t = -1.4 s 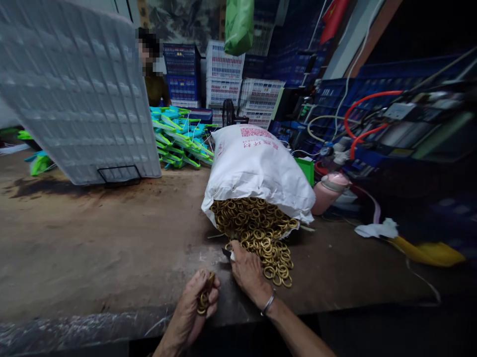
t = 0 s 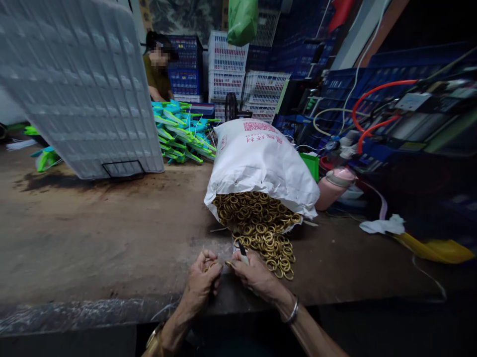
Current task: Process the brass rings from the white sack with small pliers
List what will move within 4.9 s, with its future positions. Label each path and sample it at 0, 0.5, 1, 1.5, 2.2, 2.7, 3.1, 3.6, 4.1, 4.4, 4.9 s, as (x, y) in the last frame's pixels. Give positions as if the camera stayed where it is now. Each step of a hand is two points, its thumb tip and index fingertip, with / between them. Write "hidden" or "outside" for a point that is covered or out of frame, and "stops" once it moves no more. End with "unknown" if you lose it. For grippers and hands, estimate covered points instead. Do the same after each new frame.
small cutting tool with white handle: (244, 255) (241, 256) (240, 255) (241, 256) (230, 272) (246, 252) (244, 253) (238, 256) (237, 259) (240, 264) (228, 273)
left hand: (222, 262)/(215, 261) (227, 265)/(224, 271) (224, 264)/(224, 275) (223, 266)/(223, 272) (222, 266)/(219, 275) (216, 265)/(220, 278) (219, 267)/(219, 271) (223, 263)/(225, 272) (226, 268)/(227, 277) stops
right hand: (231, 260)/(237, 268) (227, 258)/(233, 267) (229, 257)/(233, 266) (229, 257)/(232, 269) (239, 279)/(228, 272) (245, 253)/(247, 250) (244, 255)/(244, 252) (226, 256)/(229, 260) (226, 259)/(229, 266) (232, 260)/(230, 269) (238, 277)/(227, 273)

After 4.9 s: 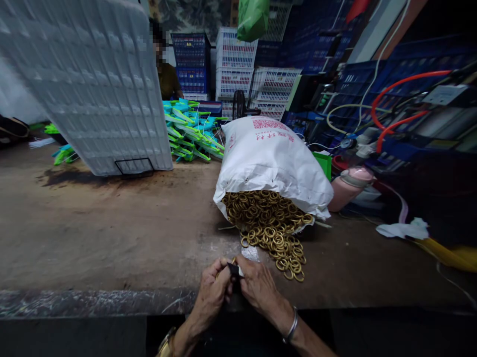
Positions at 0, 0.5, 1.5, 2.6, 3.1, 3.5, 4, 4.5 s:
small cutting tool with white handle: (237, 271) (245, 256) (252, 252) (245, 264) (240, 258) (245, 245) (249, 251) (250, 259)
handful of brass rings: hidden hidden hidden hidden (221, 276) (222, 287) (220, 285) (228, 286)
brass ring: hidden hidden (235, 259) (234, 262) (233, 268) hidden hidden hidden
brass ring: hidden hidden hidden hidden hidden hidden (241, 249) (233, 267)
left hand: (234, 264)/(234, 274) (235, 270)/(236, 277) (231, 257)/(231, 255) (230, 261)/(230, 270) (235, 268)/(233, 279) (227, 262)/(232, 273) (228, 264)/(227, 270) (232, 266)/(232, 270)
right hand: (248, 276)/(236, 271) (254, 263)/(245, 257) (238, 253)/(243, 261) (240, 263)/(236, 269) (249, 268)/(240, 262) (250, 249)/(247, 244) (246, 251)/(244, 257) (236, 262)/(241, 269)

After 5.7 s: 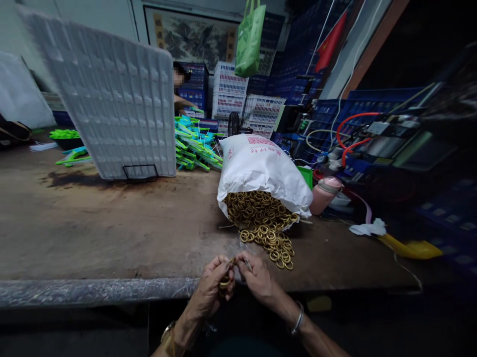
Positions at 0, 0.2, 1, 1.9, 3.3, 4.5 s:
small cutting tool with white handle: (248, 265) (239, 270) (243, 240) (245, 250) (249, 247) (240, 242)
handful of brass rings: (224, 285) (226, 287) (213, 284) (223, 259) (235, 272) (220, 275)
left hand: (229, 262)/(228, 269) (231, 262)/(229, 270) (217, 260)/(219, 269) (237, 250)/(235, 258) (240, 250)/(237, 261) (225, 253)/(225, 260)
right hand: (238, 261)/(237, 270) (249, 281)/(235, 274) (247, 242)/(245, 237) (234, 254)/(235, 260) (241, 248)/(239, 259) (243, 246)/(241, 242)

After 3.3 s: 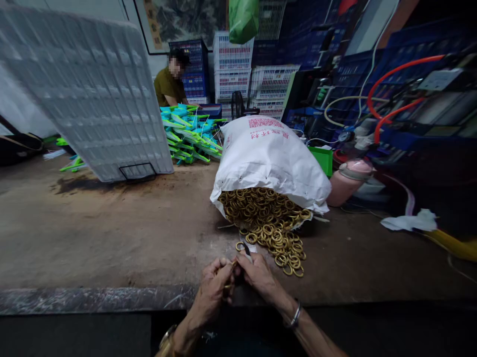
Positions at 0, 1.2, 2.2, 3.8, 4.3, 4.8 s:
small cutting tool with white handle: (248, 253) (240, 245) (241, 257) (232, 269) (248, 251) (251, 249)
handful of brass rings: (227, 287) (211, 290) (209, 283) (213, 275) (213, 323) hidden
brass ring: (240, 246) (240, 238) (229, 258) (226, 265) (230, 320) hidden
left hand: (234, 261)/(232, 272) (217, 264)/(218, 271) (217, 259)/(215, 263) (226, 263)/(223, 267) (232, 316)/(226, 322) unknown
right hand: (238, 254)/(236, 267) (243, 249)/(241, 244) (235, 257)/(234, 260) (240, 275)/(232, 269) (254, 256)/(248, 249) (257, 252)/(252, 249)

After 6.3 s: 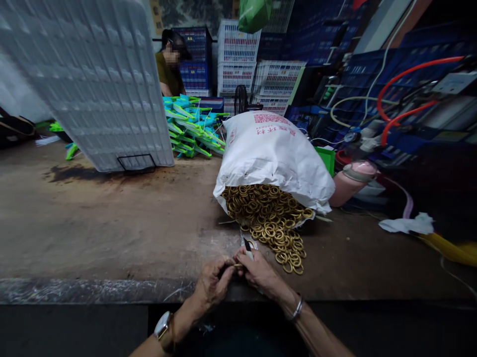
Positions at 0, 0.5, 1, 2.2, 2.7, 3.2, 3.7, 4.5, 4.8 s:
small cutting tool with white handle: (249, 251) (246, 255) (237, 264) (247, 246) (244, 257) (245, 253) (236, 265) (301, 263) (263, 249)
brass ring: (236, 266) (234, 263) (230, 260) (211, 273) hidden hidden hidden (222, 286) (220, 285)
left hand: (234, 267)/(241, 271) (235, 262)/(235, 275) (232, 261)/(231, 268) (215, 255)/(215, 265) (230, 258)/(230, 266) (229, 259)/(230, 271) (226, 257)/(227, 269) (231, 260)/(234, 266) (229, 261)/(231, 260)
right hand: (237, 253)/(237, 258) (236, 255)/(236, 263) (245, 272)/(233, 267) (247, 249)/(247, 245) (233, 254)/(233, 260) (234, 252)/(235, 260) (243, 274)/(231, 269) (290, 260)/(298, 249) (261, 251)/(265, 239)

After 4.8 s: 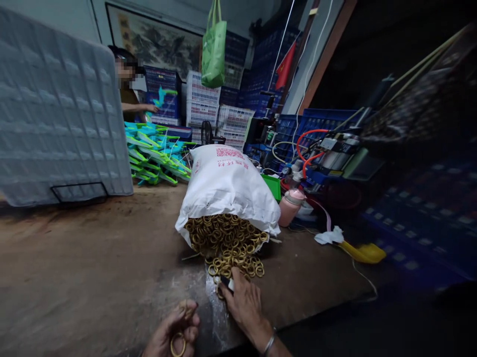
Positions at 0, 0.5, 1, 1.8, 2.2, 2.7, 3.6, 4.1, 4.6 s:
small cutting tool with white handle: (228, 283) (210, 275) (215, 272) (206, 282) (207, 284) (198, 304) (212, 283) (212, 287) (207, 289)
brass ring: (178, 344) (175, 342) hidden hidden hidden hidden (169, 337) (175, 332) hidden
brass ring: hidden hidden (200, 279) (192, 294) (190, 298) (191, 296) (181, 304) hidden hidden
brass ring: hidden hidden hidden hidden hidden hidden (195, 288) (195, 290) (190, 308)
left hand: (190, 308)/(193, 305) (185, 299)/(185, 312) (193, 283)/(192, 281) (197, 295)/(196, 304) (190, 296)/(191, 311) (185, 298)/(185, 309) (180, 300)/(185, 302) (186, 298)/(187, 299) (193, 308)/(198, 300)
right hand: (226, 285)/(230, 270) (207, 275)/(203, 277) (202, 275)/(204, 286) (192, 284)/(196, 294) (192, 285)/(195, 303) (207, 313)/(193, 311) (210, 286)/(209, 280) (208, 290)/(208, 291) (192, 306)/(195, 304)

